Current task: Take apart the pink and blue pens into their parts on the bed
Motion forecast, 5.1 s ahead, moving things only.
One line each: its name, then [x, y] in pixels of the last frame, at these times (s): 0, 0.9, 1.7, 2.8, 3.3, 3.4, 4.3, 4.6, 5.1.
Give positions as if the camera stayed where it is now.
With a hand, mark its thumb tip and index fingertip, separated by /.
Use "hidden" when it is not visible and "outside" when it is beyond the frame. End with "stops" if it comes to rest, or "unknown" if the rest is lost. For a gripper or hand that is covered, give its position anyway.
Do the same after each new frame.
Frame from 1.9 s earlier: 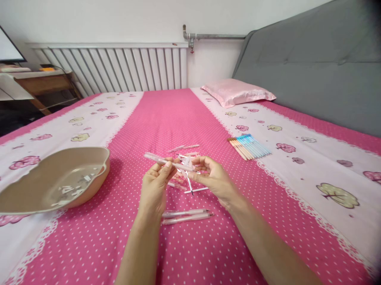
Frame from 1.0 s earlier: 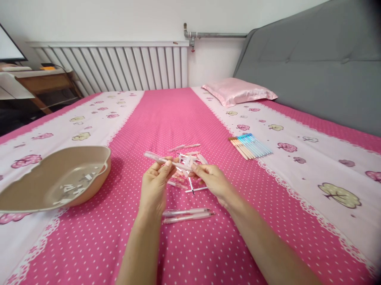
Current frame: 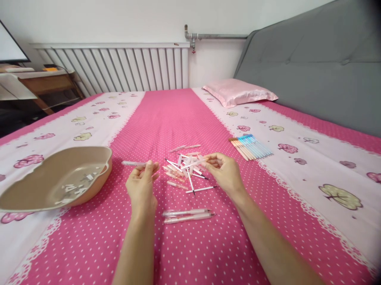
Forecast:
translucent pink pen: [186, 212] [186, 212] [183, 183] [178, 166] [176, 165] [173, 164] [171, 165] stops
left hand: [154, 160]/[151, 164] [179, 176]/[180, 174] [163, 160]/[163, 164] [181, 163]/[182, 163] [180, 162]/[179, 162] [177, 161]/[178, 161] [173, 161]/[173, 161] stops
right hand: [201, 163]/[204, 160] [203, 171]/[196, 163] [195, 192]/[192, 194] [185, 182]/[191, 167] [188, 179]/[189, 168] [186, 179]/[188, 167] [187, 171]/[188, 177] [190, 172]/[191, 168] [183, 178]/[187, 164]

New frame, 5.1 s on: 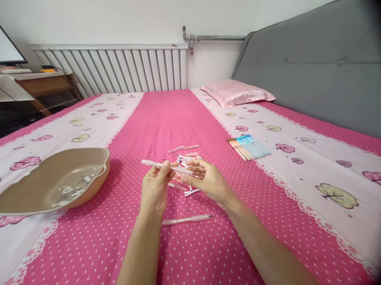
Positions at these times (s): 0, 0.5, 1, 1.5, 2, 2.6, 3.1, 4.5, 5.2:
translucent pink pen: [167, 167] [144, 165] [158, 163] hidden hidden hidden hidden hidden hidden
translucent pink pen: [188, 219] [188, 219] [188, 219] [188, 219] [189, 219] [182, 166] [181, 171] [174, 167] [178, 170]
left hand: [171, 161]/[169, 164] [160, 159]/[159, 164] [170, 163]/[168, 169] [179, 173]/[176, 173] [170, 168]/[169, 171] [188, 167]/[190, 161] [181, 165]/[184, 157] [179, 164]/[175, 163] [182, 166]/[175, 169]
right hand: [181, 179]/[185, 165] [192, 168]/[193, 164] [198, 160]/[198, 157] [195, 169]/[192, 157] [206, 225]/[203, 218] [190, 175]/[187, 183] [190, 180]/[183, 187] [186, 181]/[187, 162] [190, 174]/[189, 171]

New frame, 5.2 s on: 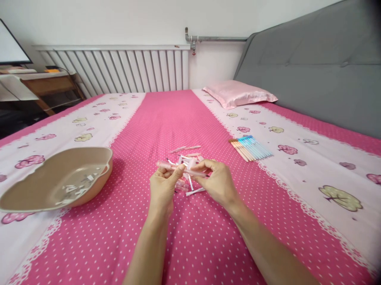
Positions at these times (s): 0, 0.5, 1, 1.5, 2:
translucent pink pen: [180, 169] [178, 167] [152, 170] [161, 169] hidden
left hand: [185, 166]/[177, 169] [185, 165]/[179, 162] [168, 160]/[166, 166] [178, 165]/[173, 168] [187, 175]/[176, 170]
right hand: [193, 174]/[191, 171] [194, 165]/[187, 179] [199, 167]/[196, 166] [204, 164]/[200, 159] [202, 164]/[204, 155]

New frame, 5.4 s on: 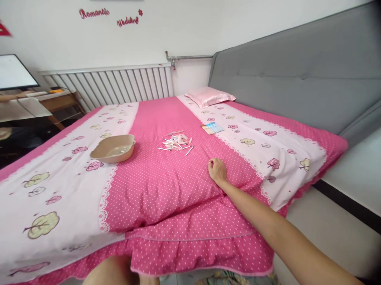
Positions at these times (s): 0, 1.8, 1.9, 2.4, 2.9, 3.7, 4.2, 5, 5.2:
bunch of peach pens: [207, 130] [207, 130] [207, 130] [207, 130] [204, 129] [186, 129] [182, 143] [181, 132] [186, 128]
right hand: [211, 163]/[210, 162] [208, 160]/[208, 160] [208, 157]/[208, 156] [207, 133]/[210, 131] [203, 132]/[210, 130] [191, 130]/[192, 130] [185, 141]/[181, 141] [174, 130]/[175, 135] [181, 123]/[182, 129]

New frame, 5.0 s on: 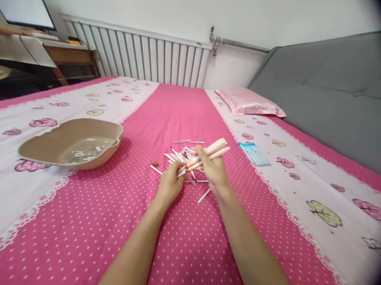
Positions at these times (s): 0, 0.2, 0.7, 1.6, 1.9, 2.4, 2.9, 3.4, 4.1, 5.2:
bunch of peach pens: [207, 155] [221, 150] [209, 156] [190, 162] [172, 164] [159, 167] [161, 178] [164, 173] [158, 171] [158, 173]
peach pen with brown cap: hidden hidden hidden [201, 164] [194, 169] [204, 156] [194, 150] [172, 156] [167, 157] [164, 156]
left hand: [183, 173]/[187, 169] [182, 171]/[185, 174] [200, 176]/[196, 160] [190, 166]/[186, 155] [183, 160]/[184, 159] [149, 154]/[151, 165] [151, 156]/[149, 169] [166, 154]/[170, 149] [169, 155]/[166, 152] [163, 153]/[167, 150]
right hand: [197, 148]/[193, 156] [217, 139]/[213, 148] [204, 147]/[200, 152] [196, 152]/[195, 152] [188, 151]/[188, 157] [210, 145]/[204, 149] [201, 144]/[195, 148] [185, 154]/[175, 153] [176, 166]/[172, 160] [181, 157]/[175, 176]

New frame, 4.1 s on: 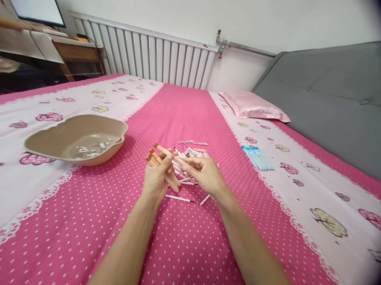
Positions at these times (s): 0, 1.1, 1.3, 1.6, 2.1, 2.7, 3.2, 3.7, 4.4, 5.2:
bunch of peach pens: [163, 170] [163, 172] [163, 172] [162, 172] [163, 172] [165, 178] [165, 168] [164, 171] stops
peach pen with brown cap: [173, 157] [169, 155] [169, 155] [168, 156] [167, 156] [190, 160] hidden hidden hidden hidden
left hand: [174, 155]/[172, 151] [169, 152]/[172, 150] [169, 152]/[172, 149] [166, 151]/[168, 149] [165, 151]/[167, 150] [173, 153]/[176, 165] [162, 152]/[166, 151] [166, 154]/[170, 152] [164, 151]/[165, 155] [161, 154]/[165, 155]
right hand: [181, 166]/[177, 159] [186, 157]/[179, 176] [181, 166]/[182, 168] [177, 168]/[184, 162] [184, 166]/[187, 164] [194, 162]/[197, 165] [181, 179]/[183, 189] [188, 164]/[186, 175] [181, 172]/[183, 164] [184, 168]/[183, 168]

